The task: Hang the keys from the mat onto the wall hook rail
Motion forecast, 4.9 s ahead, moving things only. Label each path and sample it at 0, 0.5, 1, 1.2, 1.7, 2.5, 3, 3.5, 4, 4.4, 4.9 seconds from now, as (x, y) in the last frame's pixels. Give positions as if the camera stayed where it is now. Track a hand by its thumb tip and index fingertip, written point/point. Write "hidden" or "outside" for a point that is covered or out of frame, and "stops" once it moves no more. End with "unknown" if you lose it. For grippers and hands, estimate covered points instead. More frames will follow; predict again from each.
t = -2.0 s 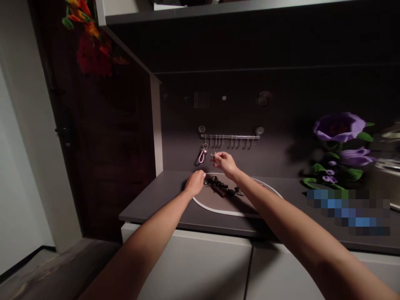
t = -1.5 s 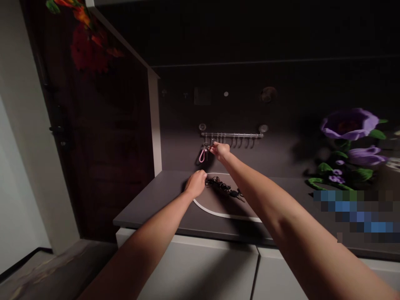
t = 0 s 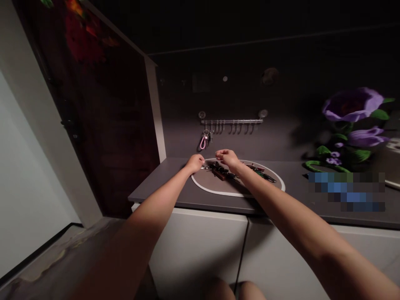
silver key bunch on ring: hidden hidden (213, 167) (212, 167) (212, 164) (213, 162) (215, 161) (218, 148) (216, 135) stops
left hand: (204, 162)/(205, 163) (209, 165)/(210, 166) (208, 167)/(209, 167) (208, 166)/(208, 166) (210, 160)/(209, 161) (214, 157)/(211, 158) (214, 156)/(212, 157) (211, 156)/(212, 159) stops
right hand: (217, 155)/(216, 154) (217, 165)/(215, 166) (216, 165)/(215, 167) (216, 166)/(215, 167) (215, 165)/(215, 165) (215, 158)/(215, 159) (217, 156)/(217, 157) (218, 141)/(221, 143) (219, 130)/(219, 129) (219, 129)/(219, 129) (217, 134)/(217, 133)

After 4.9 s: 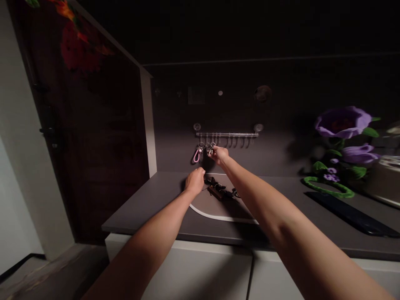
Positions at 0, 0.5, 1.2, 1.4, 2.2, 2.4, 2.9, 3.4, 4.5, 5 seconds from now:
small black-headed key set: hidden hidden hidden (210, 183) (211, 182) (211, 180) (210, 178) (209, 177) (219, 154) (216, 149)
left hand: (203, 172)/(204, 174) (202, 173)/(204, 175) (204, 181)/(208, 179) (205, 181)/(207, 180) (208, 179)/(208, 179) (210, 175)/(209, 176) (212, 173)/(209, 173) (210, 170)/(207, 171) (211, 175)/(212, 179) (210, 175)/(211, 180)
right hand: (212, 147)/(212, 146) (212, 152)/(213, 151) (217, 175)/(215, 172) (216, 179)/(212, 176) (214, 179)/(211, 178) (214, 178)/(210, 176) (214, 174)/(212, 169) (211, 175)/(211, 171) (219, 148)/(220, 150) (218, 143)/(219, 142)

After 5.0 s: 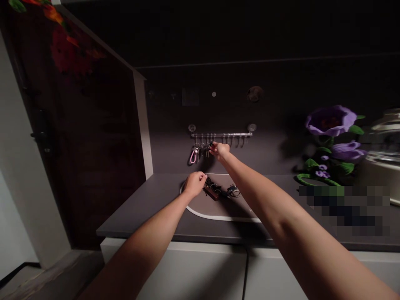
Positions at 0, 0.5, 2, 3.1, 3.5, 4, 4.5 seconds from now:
keys with golden-brown tag: hidden hidden hidden (206, 183) (206, 181) (204, 178) (203, 173)
left hand: (206, 175)/(207, 180) (206, 175)/(206, 179) (201, 178)/(204, 176) (203, 177)/(204, 179) (203, 173)/(205, 175) (202, 168)/(203, 170) (199, 161)/(200, 163)
right hand: (213, 143)/(214, 143) (213, 143)/(213, 143) (215, 163)/(214, 162) (214, 180)/(212, 178) (213, 179)/(211, 179) (212, 177)/(211, 177) (213, 175)/(210, 174)

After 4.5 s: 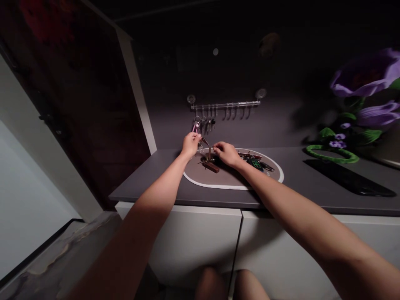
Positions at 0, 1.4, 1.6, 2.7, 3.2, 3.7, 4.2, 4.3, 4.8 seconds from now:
keys with golden-brown tag: (204, 147) (210, 147) (210, 144) (220, 126) (220, 124) (221, 127) stops
left hand: (200, 135)/(201, 137) (213, 135)/(212, 137) (211, 135)/(211, 136) (202, 139)/(204, 142) (202, 140)/(203, 142) (201, 141)/(203, 143) (203, 149)/(205, 149) (204, 150)/(205, 150) (206, 155)/(206, 156)
right hand: (214, 149)/(212, 148) (213, 140)/(214, 140) (213, 139)/(213, 139) (221, 116)/(222, 115) (220, 115)/(222, 114) (220, 120)/(221, 120) (221, 128)/(225, 123) (220, 131)/(222, 126) (214, 151)/(212, 151)

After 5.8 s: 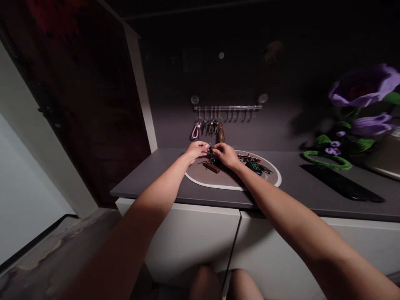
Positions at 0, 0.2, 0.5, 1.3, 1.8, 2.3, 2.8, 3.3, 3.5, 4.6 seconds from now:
dark key bunch on ring: (211, 152) (211, 151) (211, 151) (224, 139) (233, 123) (231, 123) (230, 126) stops
left hand: (209, 146)/(209, 147) (210, 145)/(210, 145) (212, 144)/(211, 144) (215, 144)/(215, 145) (216, 148)/(218, 150) (215, 147)/(217, 150) (214, 147)/(216, 150) (214, 147)/(216, 150) (214, 148)/(216, 150) (216, 144)/(218, 143)
right hand: (214, 150)/(213, 149) (213, 147)/(213, 146) (213, 146)/(213, 146) (225, 133)/(225, 136) (235, 118)/(235, 117) (233, 117)/(234, 116) (233, 120)/(233, 119) (232, 122)/(232, 122) (231, 122)/(232, 122) (232, 125)/(232, 124)

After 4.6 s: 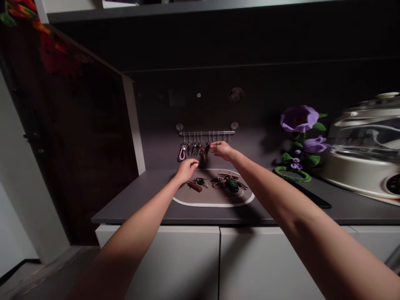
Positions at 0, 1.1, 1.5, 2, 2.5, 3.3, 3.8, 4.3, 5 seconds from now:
keys with brown leather strap: (196, 185) (196, 185) (198, 184) (197, 181) (197, 180) (203, 174) (216, 153) (212, 149) (211, 150)
left hand: (197, 164)/(199, 163) (195, 178)/(194, 179) (196, 175)/(196, 177) (198, 170)/(197, 173) (198, 166)/(196, 168) (204, 159)/(204, 161) (206, 154)/(207, 156) (208, 162)/(209, 164) (208, 162)/(208, 165)
right hand: (209, 148)/(209, 146) (206, 175)/(204, 175) (205, 174)/(204, 175) (204, 172)/(202, 173) (203, 171)/(201, 171) (208, 161)/(208, 163) (219, 141)/(219, 142) (217, 140)/(216, 140) (216, 141)/(216, 141)

